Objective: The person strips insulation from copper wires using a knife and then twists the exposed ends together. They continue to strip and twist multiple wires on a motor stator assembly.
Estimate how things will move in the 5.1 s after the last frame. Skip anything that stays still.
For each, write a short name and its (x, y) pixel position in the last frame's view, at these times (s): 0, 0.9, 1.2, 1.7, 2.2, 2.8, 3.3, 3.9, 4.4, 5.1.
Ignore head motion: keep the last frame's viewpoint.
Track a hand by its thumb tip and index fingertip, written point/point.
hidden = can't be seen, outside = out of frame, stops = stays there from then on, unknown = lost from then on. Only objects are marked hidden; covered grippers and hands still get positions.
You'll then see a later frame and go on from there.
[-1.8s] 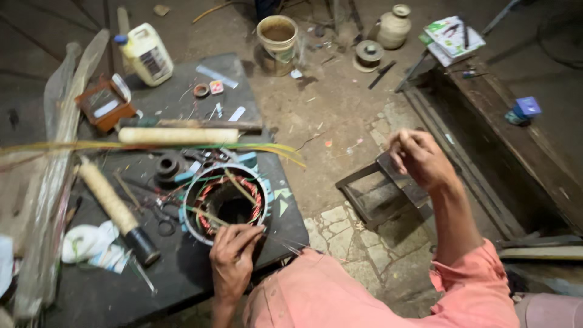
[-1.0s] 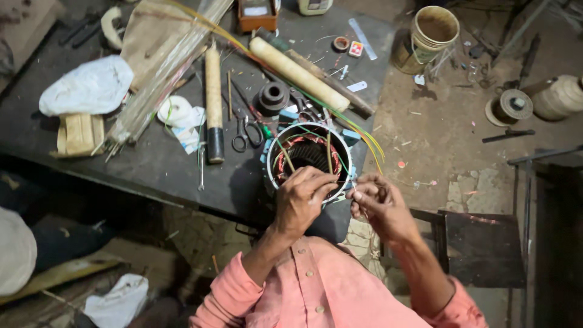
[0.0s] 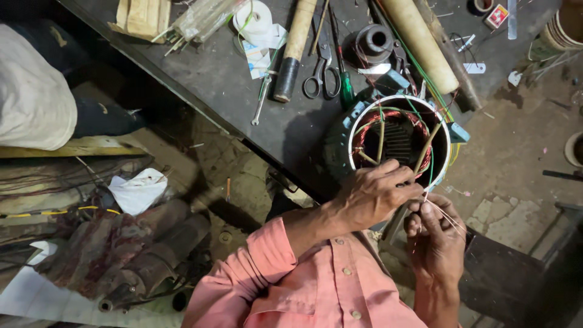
tan-sleeved copper wire lead: (429, 200) (410, 184) (411, 183) (409, 183) (409, 183) (404, 182) (373, 200) (357, 195) (353, 193) (354, 191)
left hand: (408, 197)/(418, 191) (403, 184)/(407, 174) (403, 183)/(404, 177) (406, 184)/(404, 179) (403, 182)/(402, 177) (403, 183)/(404, 179) (382, 228)/(382, 229) (363, 224)/(360, 226) (359, 220)/(355, 222) (360, 219)/(355, 223)
right hand: (427, 205)/(427, 197) (403, 202)/(407, 185) (407, 197)/(406, 186) (421, 184)/(406, 190) (432, 185)/(404, 186) (454, 202)/(444, 199) (393, 252)/(404, 252) (372, 255)/(380, 250) (573, 301)/outside (506, 303)/outside

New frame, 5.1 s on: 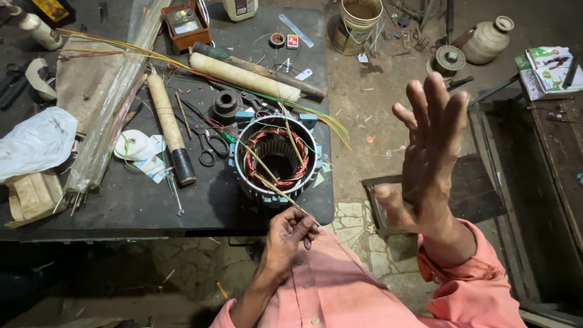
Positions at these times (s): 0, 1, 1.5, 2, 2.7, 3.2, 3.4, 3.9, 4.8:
tan-sleeved copper wire lead: (291, 201) (292, 204) (287, 205) (293, 206) (295, 212) (291, 210) (290, 209) (276, 213) (256, 225)
left hand: (311, 218)/(312, 223) (307, 219)/(310, 223) (307, 221)/(309, 224) (311, 221)/(313, 225) (309, 232)/(309, 235) (302, 230)/(292, 221) (316, 232)/(313, 231) (302, 247)/(309, 244) (276, 282)/(279, 262)
right hand: (380, 188)/(472, 107) (506, 181)/outside (533, 178)/outside (335, 217)/(327, 201) (320, 231)/(327, 238) (322, 224)/(324, 231) (325, 238)/(326, 238) (327, 157)/(330, 162) (317, 93)/(316, 87)

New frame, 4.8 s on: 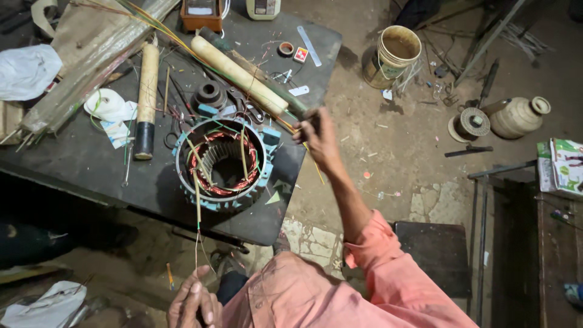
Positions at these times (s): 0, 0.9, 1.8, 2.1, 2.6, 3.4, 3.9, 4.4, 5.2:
small steel knife blade: hidden (209, 244) (241, 237) (226, 248) (232, 242) (229, 242) (221, 214) (228, 235) (228, 253)
tan-sleeved copper wire lead: (199, 222) (202, 220) (217, 212) (219, 212) (219, 212) (213, 215) (217, 208) (212, 218) (219, 213)
left hand: (195, 287)/(206, 268) (193, 283)/(208, 268) (226, 279)/(222, 254) (226, 279)/(218, 255) (224, 285)/(218, 259) (214, 275)/(226, 263) (219, 272)/(229, 261) (210, 278)/(211, 264) (218, 278)/(223, 281)
right hand: (298, 114)/(300, 108) (206, 277)/(209, 262) (268, 244)/(241, 231) (270, 249)/(228, 239) (270, 252)/(229, 238) (258, 251)/(244, 239) (243, 233)/(238, 229) (237, 245)/(229, 236) (238, 266)/(237, 249)

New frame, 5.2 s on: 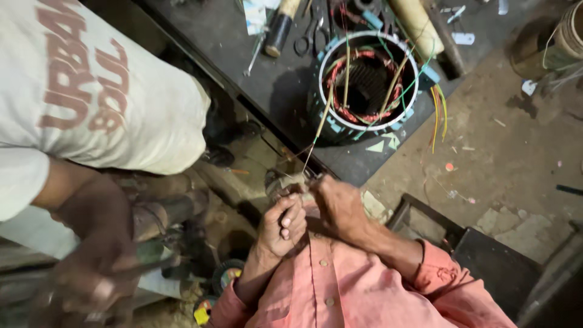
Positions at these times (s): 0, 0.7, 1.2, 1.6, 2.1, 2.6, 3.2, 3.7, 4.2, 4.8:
small steel knife blade: (310, 179) (323, 178) (332, 177) (354, 180) hidden hidden (296, 173) (349, 161) (316, 168) (303, 165)
tan-sleeved copper wire lead: (315, 139) (318, 144) (324, 144) (316, 144) (306, 145) (306, 141) (300, 143) (296, 134) stops
left hand: (291, 196)/(296, 201) (293, 209)/(304, 204) (303, 204)/(308, 199) (292, 201)/(295, 190) (283, 211)/(292, 204) (279, 210)/(289, 201) (264, 203)/(275, 197) (263, 188)/(274, 185) (259, 183)/(272, 175) (264, 186)/(276, 177)
right hand: (313, 196)/(320, 180) (314, 206)/(326, 184) (352, 189)/(346, 182) (354, 189)/(359, 181) (296, 187)/(294, 180) (295, 186)/(294, 179) (307, 188)/(305, 175) (371, 164)/(372, 155) (340, 181)/(330, 170) (312, 182)/(301, 174)

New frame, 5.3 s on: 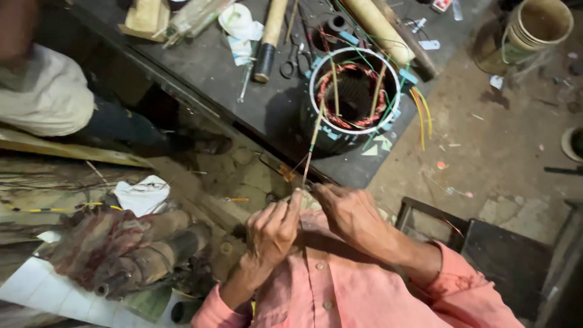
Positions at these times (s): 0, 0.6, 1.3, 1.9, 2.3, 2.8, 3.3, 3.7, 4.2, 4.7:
small steel knife blade: (307, 181) (312, 157) (291, 189) (309, 186) (317, 174) (323, 170) (340, 176) (339, 182) (337, 189) (336, 196)
left hand: (292, 204)/(296, 188) (291, 204)/(300, 196) (275, 204)/(285, 193) (284, 218)/(290, 196) (281, 218)/(289, 194) (304, 206)/(313, 217) (285, 199)/(290, 199) (315, 220)/(309, 194) (296, 214)/(300, 198) (239, 181)/(288, 174)
right hand: (331, 191)/(323, 181) (322, 197)/(320, 179) (315, 202)/(309, 188) (321, 198)/(318, 189) (326, 203)/(315, 189) (341, 185)/(342, 176) (356, 182)/(354, 173) (355, 190)/(338, 181) (326, 209)/(321, 193) (342, 191)/(333, 190)

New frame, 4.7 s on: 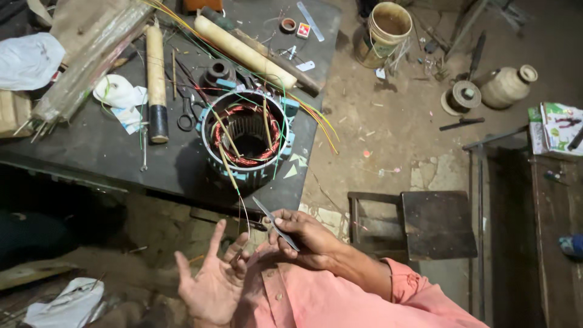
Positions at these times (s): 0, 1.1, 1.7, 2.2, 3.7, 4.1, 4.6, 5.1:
small steel knife blade: (275, 224) (287, 215) (327, 173) hidden hidden hidden hidden hidden
tan-sleeved copper wire lead: (238, 191) (238, 191) (238, 191) (238, 191) (268, 182) (272, 164) (264, 147) (289, 151)
left hand: (173, 249)/(223, 221) (175, 245)/(205, 222) (210, 237)/(217, 222) (249, 231)/(234, 219) (267, 185)/(268, 181) (270, 179)/(273, 174) (270, 162)/(269, 155) (285, 158)/(286, 151)
right hand: (279, 217)/(271, 220) (291, 212)/(285, 215) (328, 170)/(322, 173) (286, 114)/(283, 119) (323, 215)/(309, 202) (439, 247)/(427, 216) (333, 158)/(324, 158) (307, 172)/(299, 177)

